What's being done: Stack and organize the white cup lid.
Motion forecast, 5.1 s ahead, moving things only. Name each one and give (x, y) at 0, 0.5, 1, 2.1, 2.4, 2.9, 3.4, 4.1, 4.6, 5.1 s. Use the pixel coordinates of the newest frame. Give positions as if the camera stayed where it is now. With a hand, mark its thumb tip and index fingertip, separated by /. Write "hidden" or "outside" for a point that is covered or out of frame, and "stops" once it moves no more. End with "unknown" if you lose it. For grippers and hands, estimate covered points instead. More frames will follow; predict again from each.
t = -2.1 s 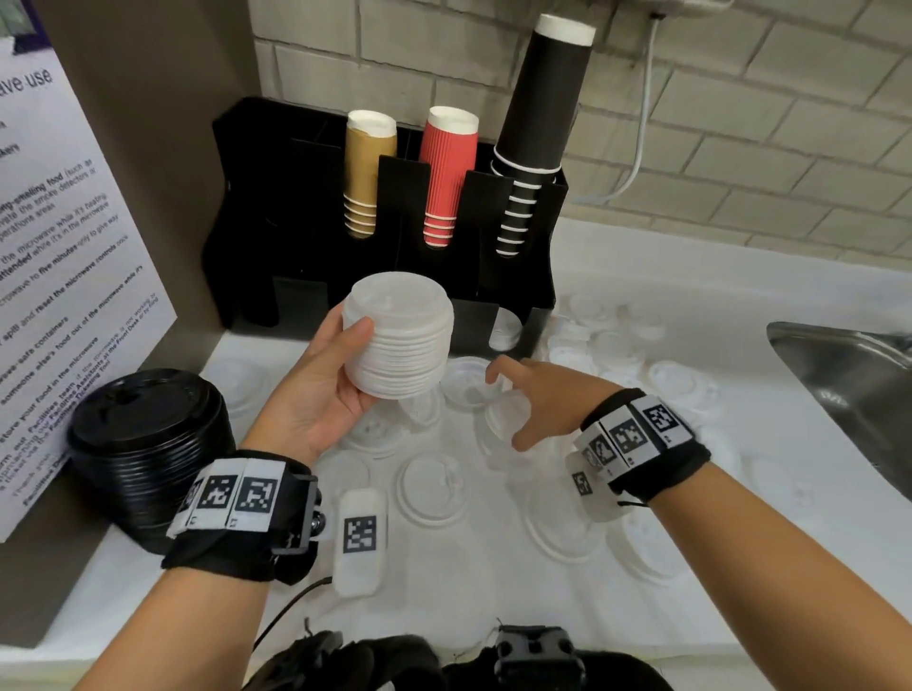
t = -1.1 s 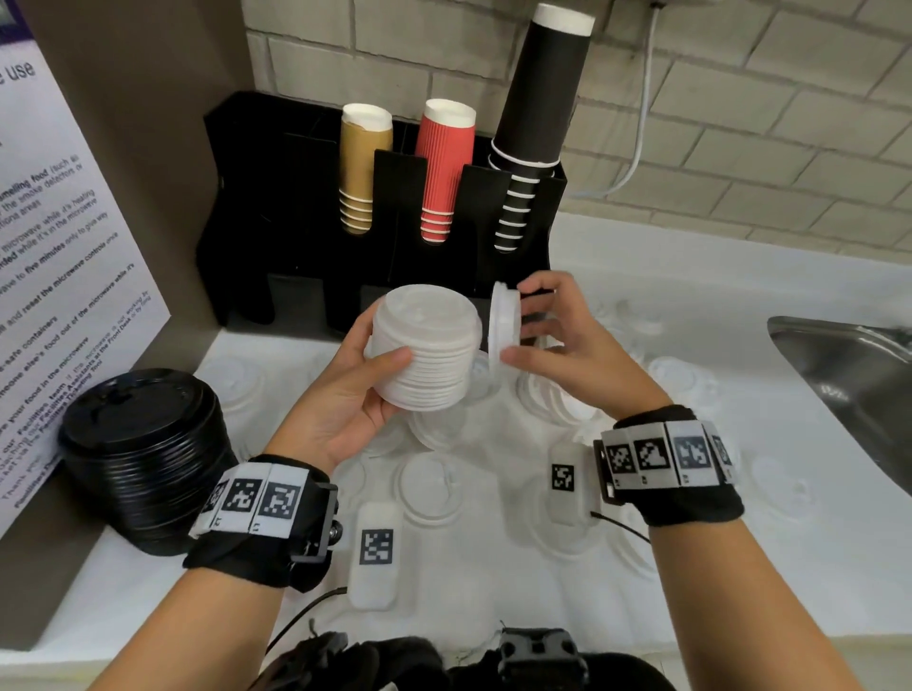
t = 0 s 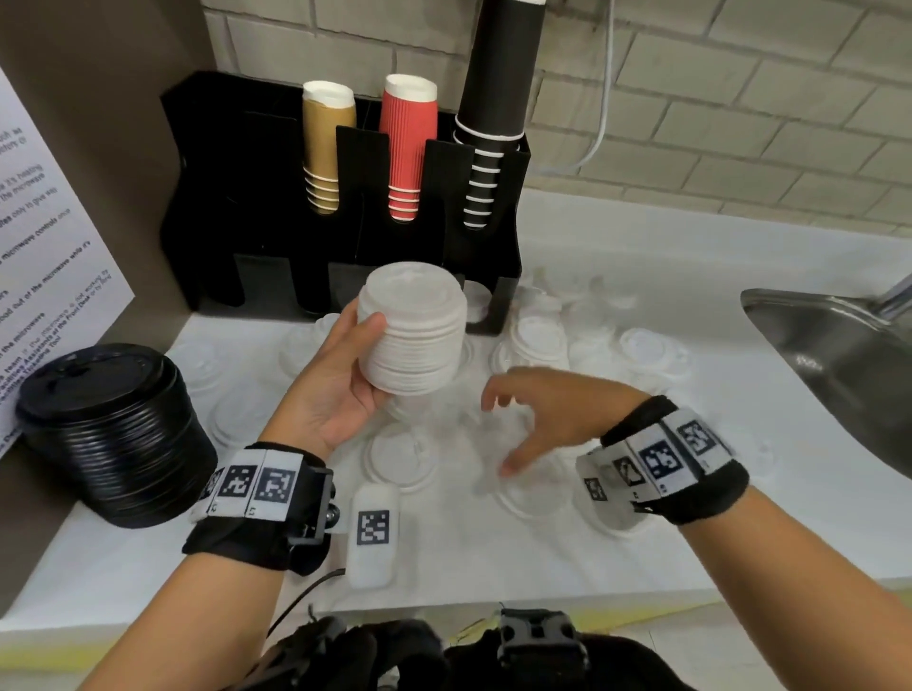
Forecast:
stack of white cup lids: (412, 329) (428, 329) (428, 325) (397, 322) (404, 329) (404, 314) (401, 304) (385, 303) (388, 308) (396, 312)
white cup lid: (536, 484) (504, 415) (450, 413) (428, 270) (417, 274) (407, 273) (401, 263) (385, 264) (388, 268) (398, 273)
small white cup lid: hidden hidden hidden hidden hidden (510, 326) (528, 327) (476, 379) (451, 407) (451, 407)
left hand: (391, 317)/(395, 287) (400, 313)/(409, 284) (404, 322)/(412, 287) (382, 318)/(394, 270) (390, 327)/(409, 275) (373, 292)/(397, 271) (352, 271)/(388, 266) (337, 275)/(366, 266) (341, 279)/(366, 270) (348, 282)/(374, 276)
right hand: (497, 471)/(482, 411) (513, 452)/(485, 381) (494, 370)/(485, 331) (418, 288)/(421, 224) (413, 287)/(389, 251) (462, 241)/(462, 207) (514, 376)/(523, 300) (482, 433)/(451, 371) (509, 388)/(492, 335) (512, 361)/(502, 316)

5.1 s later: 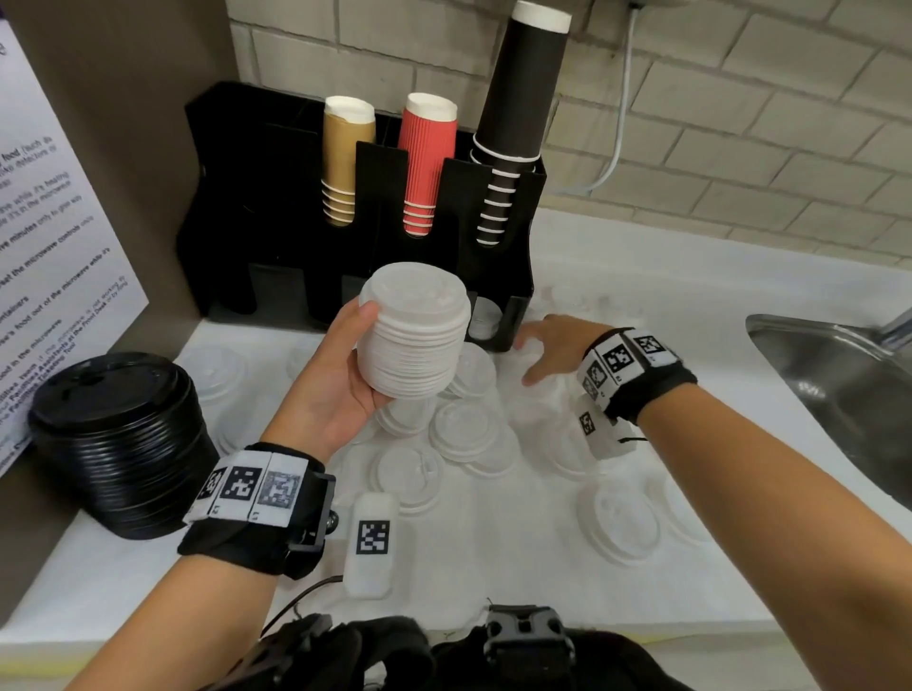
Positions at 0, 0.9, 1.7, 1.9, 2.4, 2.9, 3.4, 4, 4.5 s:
stack of white cup lids: (412, 331) (467, 353) (480, 358) (475, 344) (485, 343) (490, 367) (505, 383) (484, 351) (477, 342)
white cup lid: (533, 385) (503, 310) (490, 321) (483, 307) (492, 306) (496, 331) hidden hidden hidden
white cup lid: (620, 520) (620, 520) (620, 520) (620, 520) (614, 499) (561, 341) (533, 339) (497, 314) (490, 305)
white cup lid: (566, 447) (566, 447) (566, 447) (566, 447) (566, 447) (566, 447) (566, 447) (566, 447) (594, 433)
left hand: (368, 300)/(390, 292) (453, 349)/(454, 305) (462, 351)/(462, 309) (452, 336)/(452, 306) (470, 337)/(465, 299) (484, 371)/(480, 321) (491, 382)/(494, 328) (465, 359)/(465, 305) (460, 347)/(457, 294)
right hand: (522, 381)/(512, 335) (508, 329)/(510, 288) (565, 335)/(562, 321) (573, 478)/(592, 439) (606, 530)/(604, 458) (557, 356)/(584, 303) (512, 366)/(511, 325) (625, 403)/(621, 415) (594, 451)/(601, 414)

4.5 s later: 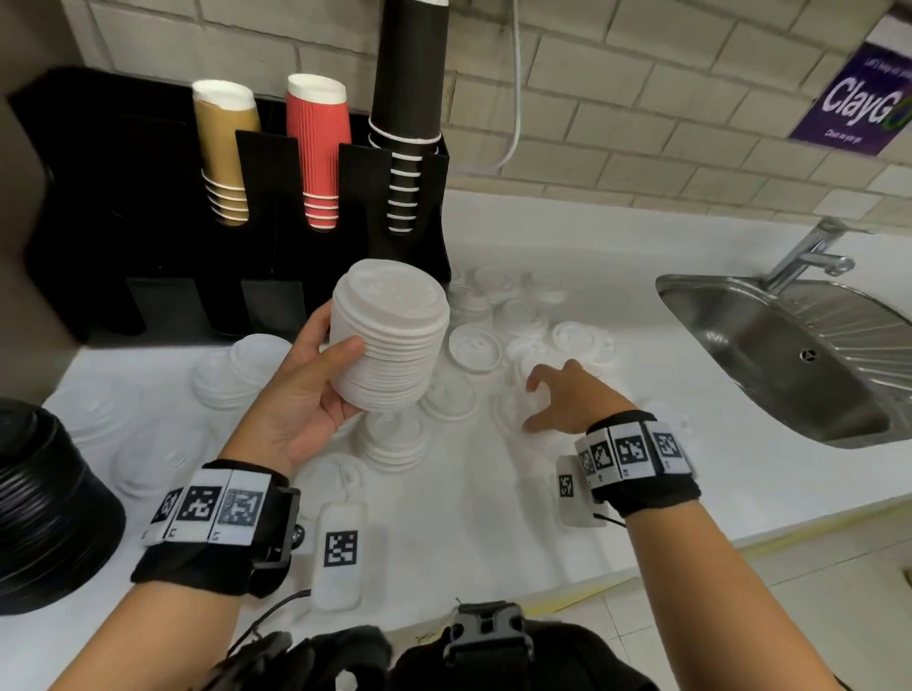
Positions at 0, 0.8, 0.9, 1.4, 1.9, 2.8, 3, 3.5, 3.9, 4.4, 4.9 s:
stack of white cup lids: (388, 336) (405, 344) (412, 349) (450, 374) (446, 373) (438, 339) (439, 341) (458, 349) (462, 358) (458, 352) (453, 344)
white cup lid: (392, 296) (409, 303) (416, 308) hidden hidden hidden hidden hidden hidden hidden hidden
white cup lid: (523, 409) (524, 384) (525, 353) (480, 327) (469, 334) (450, 297) (452, 298) (458, 306) hidden hidden hidden
white cup lid: hidden hidden hidden hidden hidden (601, 449) (597, 451) (503, 298) (477, 305) (469, 311) (463, 305)
white cup lid: (668, 423) (668, 423) (668, 423) (668, 423) (668, 423) (668, 423) (668, 423) hidden hidden hidden (647, 410)
left hand: (362, 344)/(364, 288) (380, 351)/(385, 296) (387, 349)/(393, 300) (430, 385)/(431, 326) (418, 376)/(429, 320) (414, 346)/(419, 299) (416, 344)/(422, 301) (453, 347)/(441, 306) (443, 358)/(440, 313) (440, 362)/(437, 312) (434, 353)/(434, 306)
right hand: (526, 425)/(530, 389) (509, 388)/(499, 351) (515, 349)/(506, 313) (458, 335)/(455, 303) (451, 361)/(443, 308) (587, 465)/(611, 418) (581, 451)/(601, 408) (496, 307)/(521, 257) (462, 326)/(446, 282) (516, 287)/(548, 228) (635, 417)/(642, 398)

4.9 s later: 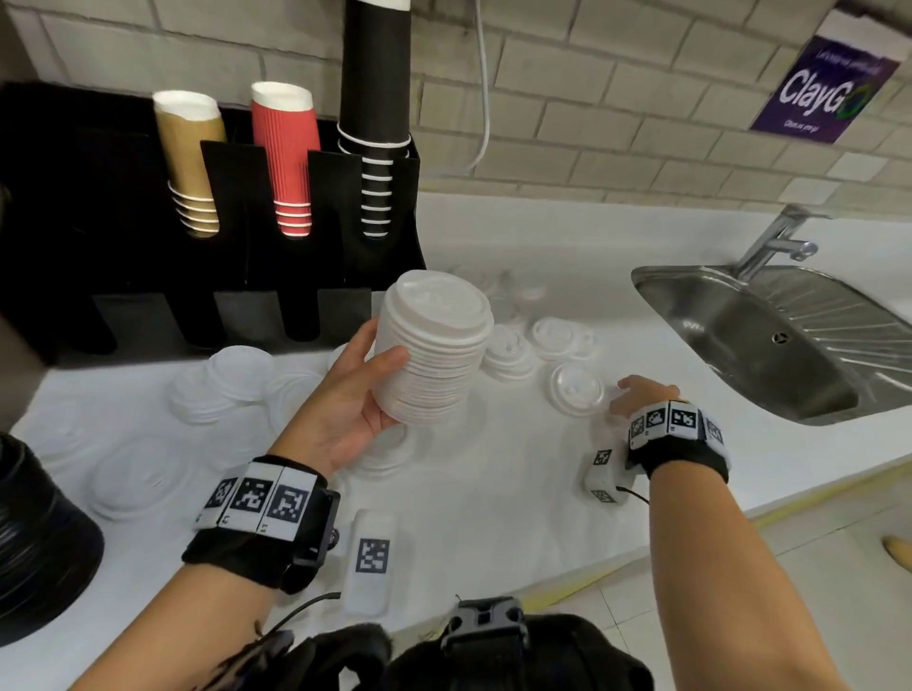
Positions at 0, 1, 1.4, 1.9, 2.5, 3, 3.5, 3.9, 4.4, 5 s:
stack of white cup lids: (430, 346) (444, 374) (445, 374) (424, 358) (412, 340) (407, 333) (389, 328) (379, 339) (349, 340) (328, 306)
white cup lid: (627, 400) (470, 324) (462, 327) (432, 317) (419, 297) (413, 289) (385, 277) hidden hidden hidden
small white cup lid: (576, 386) (576, 386) (576, 386) (576, 386) (553, 373) (505, 408) stops
white cup lid: hidden hidden hidden hidden hidden (568, 377) (450, 269) (391, 282) (360, 292) (329, 260)
small white cup lid: (507, 345) (507, 345) (507, 345) (507, 345) (507, 345) (507, 345) hidden hidden hidden (483, 338)
left hand: (411, 356)/(411, 309) (419, 375)/(429, 325) (421, 373)/(426, 325) (391, 364)/(401, 318) (376, 341)/(387, 300) (372, 335)/(385, 294) (358, 327)/(374, 289) (344, 337)/(370, 295) (305, 337)/(343, 303) (278, 312)/(311, 281)
right hand: (616, 408)/(622, 389) (476, 326)/(459, 303) (457, 357)/(457, 320) (557, 337)/(569, 323) (544, 380)/(550, 331) (563, 387)/(556, 352) (455, 294)/(465, 246) (377, 295)/(382, 265) (362, 292)/(373, 244) (474, 365)/(479, 320)

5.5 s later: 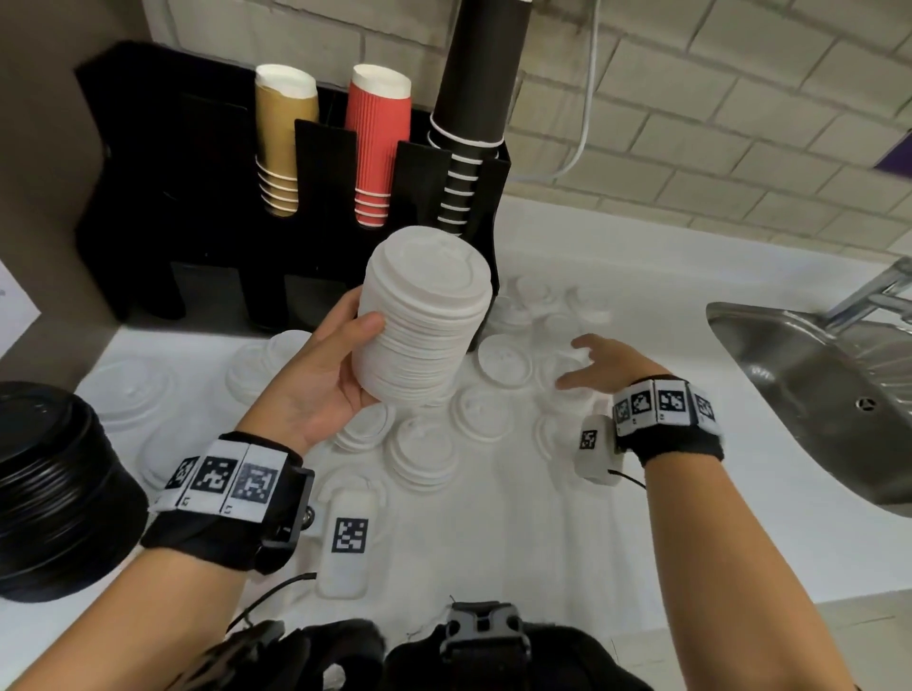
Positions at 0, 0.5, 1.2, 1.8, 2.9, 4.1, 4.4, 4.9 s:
stack of white cup lids: (422, 316) (431, 317) (465, 336) (449, 310) (453, 307) stops
white cup lid: (567, 376) (569, 322) (499, 282) (460, 263) (462, 261) hidden hidden hidden
white cup lid: hidden hidden hidden hidden (535, 247) (465, 260) (468, 258) (470, 254)
small white cup lid: hidden hidden hidden hidden hidden (601, 320) (585, 332) (560, 351)
left hand: (384, 319)/(401, 281) (399, 318)/(408, 280) (435, 336)/(438, 296) (422, 314)/(421, 279) (437, 312)/(424, 278) stops
right hand: (558, 384)/(574, 343) (557, 334)/(575, 288) (511, 301)/(501, 269) (596, 241)/(591, 222) (545, 260)/(553, 214) (582, 337)/(608, 308) (594, 377)/(598, 338) (608, 377)/(616, 348)

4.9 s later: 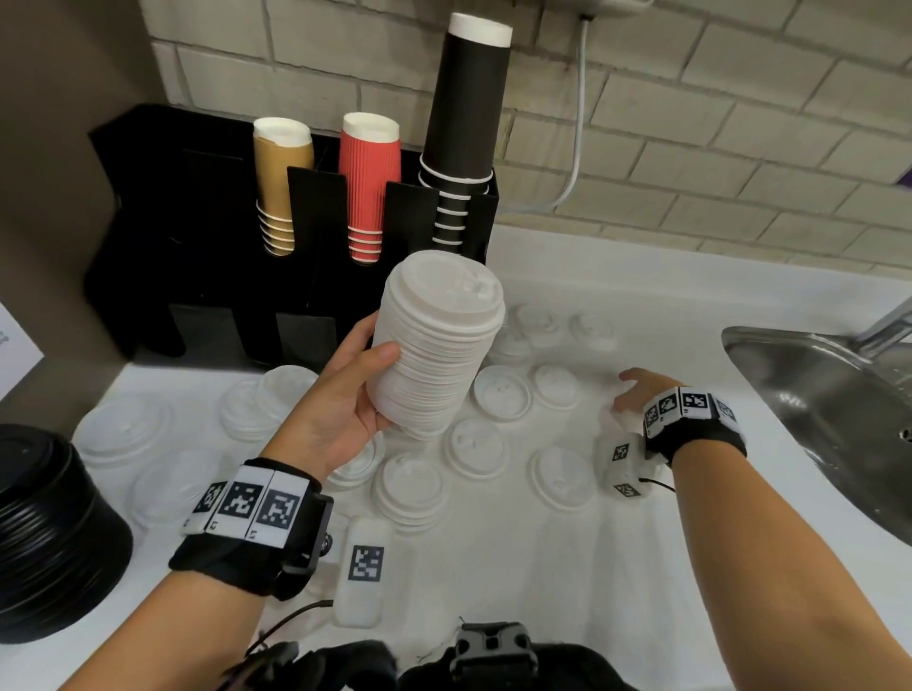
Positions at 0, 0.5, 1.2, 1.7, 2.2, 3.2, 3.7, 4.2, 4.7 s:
stack of white cup lids: (435, 343) (445, 344) (460, 361) (452, 356) (456, 347) (394, 334) (420, 341) (416, 338) (420, 333)
white cup lid: (627, 409) (552, 293) (485, 308) (469, 302) (470, 291) (399, 278) (428, 287) stops
small white cup lid: hidden hidden hidden hidden hidden (510, 345) (526, 364) hidden hidden
white cup lid: hidden hidden hidden hidden hidden hidden hidden (560, 384) (537, 299)
left hand: (400, 348)/(409, 310) (410, 351)/(417, 314) (417, 368)/(427, 326) (418, 360)/(421, 324) (420, 354)/(425, 318) (358, 344)/(365, 308) (387, 350)/(392, 312) (383, 345)/(385, 311) (394, 339)/(388, 310)
right hand: (613, 408)/(621, 378) (545, 302)/(571, 248) (487, 331)/(469, 293) (467, 335)/(476, 309) (482, 318)/(499, 295) (506, 372)/(513, 324) (535, 381)/(543, 327) (549, 416)/(549, 365) (534, 309)/(550, 258)

